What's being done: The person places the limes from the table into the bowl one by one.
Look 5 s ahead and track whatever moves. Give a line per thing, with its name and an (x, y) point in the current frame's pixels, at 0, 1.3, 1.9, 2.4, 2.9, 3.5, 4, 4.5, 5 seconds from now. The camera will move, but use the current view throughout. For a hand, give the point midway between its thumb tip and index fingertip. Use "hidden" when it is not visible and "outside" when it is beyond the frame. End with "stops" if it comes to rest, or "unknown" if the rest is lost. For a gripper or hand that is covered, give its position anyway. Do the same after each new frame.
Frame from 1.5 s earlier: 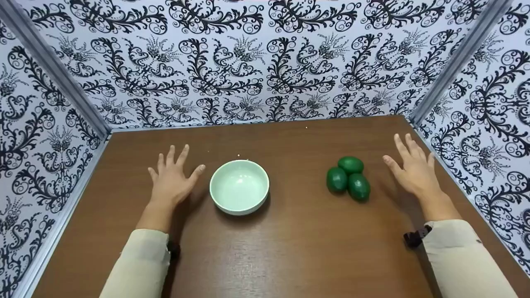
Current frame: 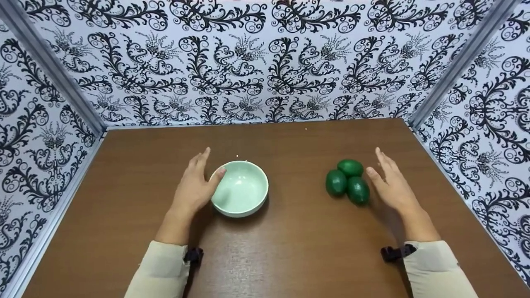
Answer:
left hand: (217, 159) (215, 175) stops
right hand: (375, 160) (362, 174) (356, 183) stops

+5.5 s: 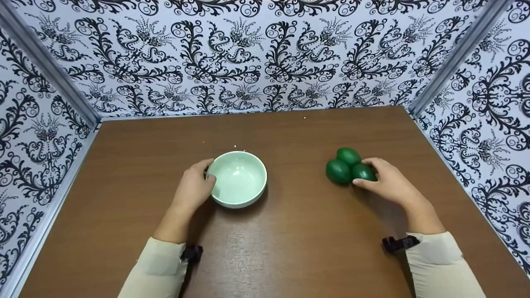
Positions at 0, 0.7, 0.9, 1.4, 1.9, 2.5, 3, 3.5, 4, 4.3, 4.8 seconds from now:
dark green lime: (364, 174) (366, 172) (366, 171) (362, 169) (357, 168) (353, 168) (348, 167) (342, 166) (336, 165) (333, 165) (327, 165)
right hand: (360, 173) (363, 171) (363, 171) (359, 168) (355, 168) (349, 167) (344, 166) (339, 166) (332, 166) (329, 166) (322, 166)

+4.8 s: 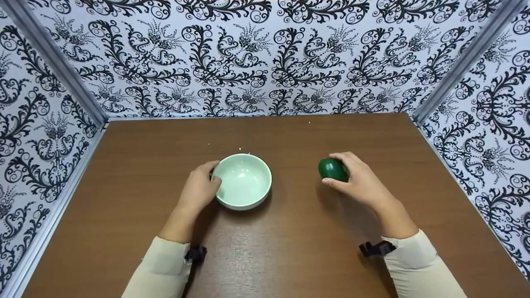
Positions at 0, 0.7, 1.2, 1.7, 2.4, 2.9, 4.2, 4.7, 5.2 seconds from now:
dark green lime: (332, 170) (324, 170) (319, 171) (312, 171) (302, 172) (295, 172) (278, 177) (271, 179) (266, 182)
right hand: (327, 171) (320, 171) (315, 172) (309, 173) (298, 173) (291, 175) (273, 179) (267, 182) (262, 185)

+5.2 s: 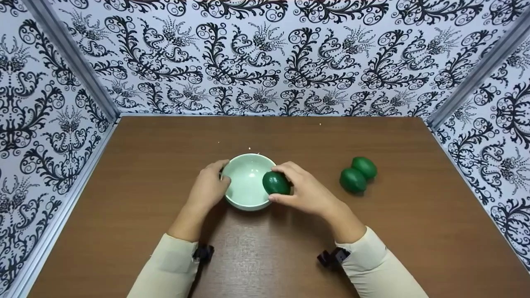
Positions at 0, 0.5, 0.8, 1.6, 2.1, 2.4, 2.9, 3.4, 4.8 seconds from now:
dark green lime: (276, 184) (273, 184) (269, 185) (261, 184) (258, 185) (256, 185) (255, 187) (251, 194) (253, 193)
right hand: (272, 187) (268, 187) (264, 189) (257, 188) (252, 188) (251, 188) (249, 190) stops

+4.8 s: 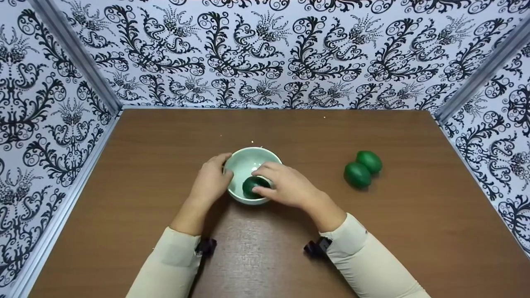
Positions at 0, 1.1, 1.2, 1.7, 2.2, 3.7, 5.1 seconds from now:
right hand: (254, 186) (263, 181) (266, 180) (271, 176) (277, 172) (294, 161) (320, 149)

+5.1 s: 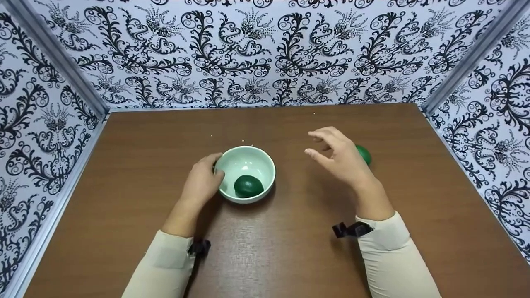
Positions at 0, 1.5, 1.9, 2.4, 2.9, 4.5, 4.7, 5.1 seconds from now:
right hand: (309, 145) (332, 135) (338, 133) (344, 130) (348, 129) (354, 133) stops

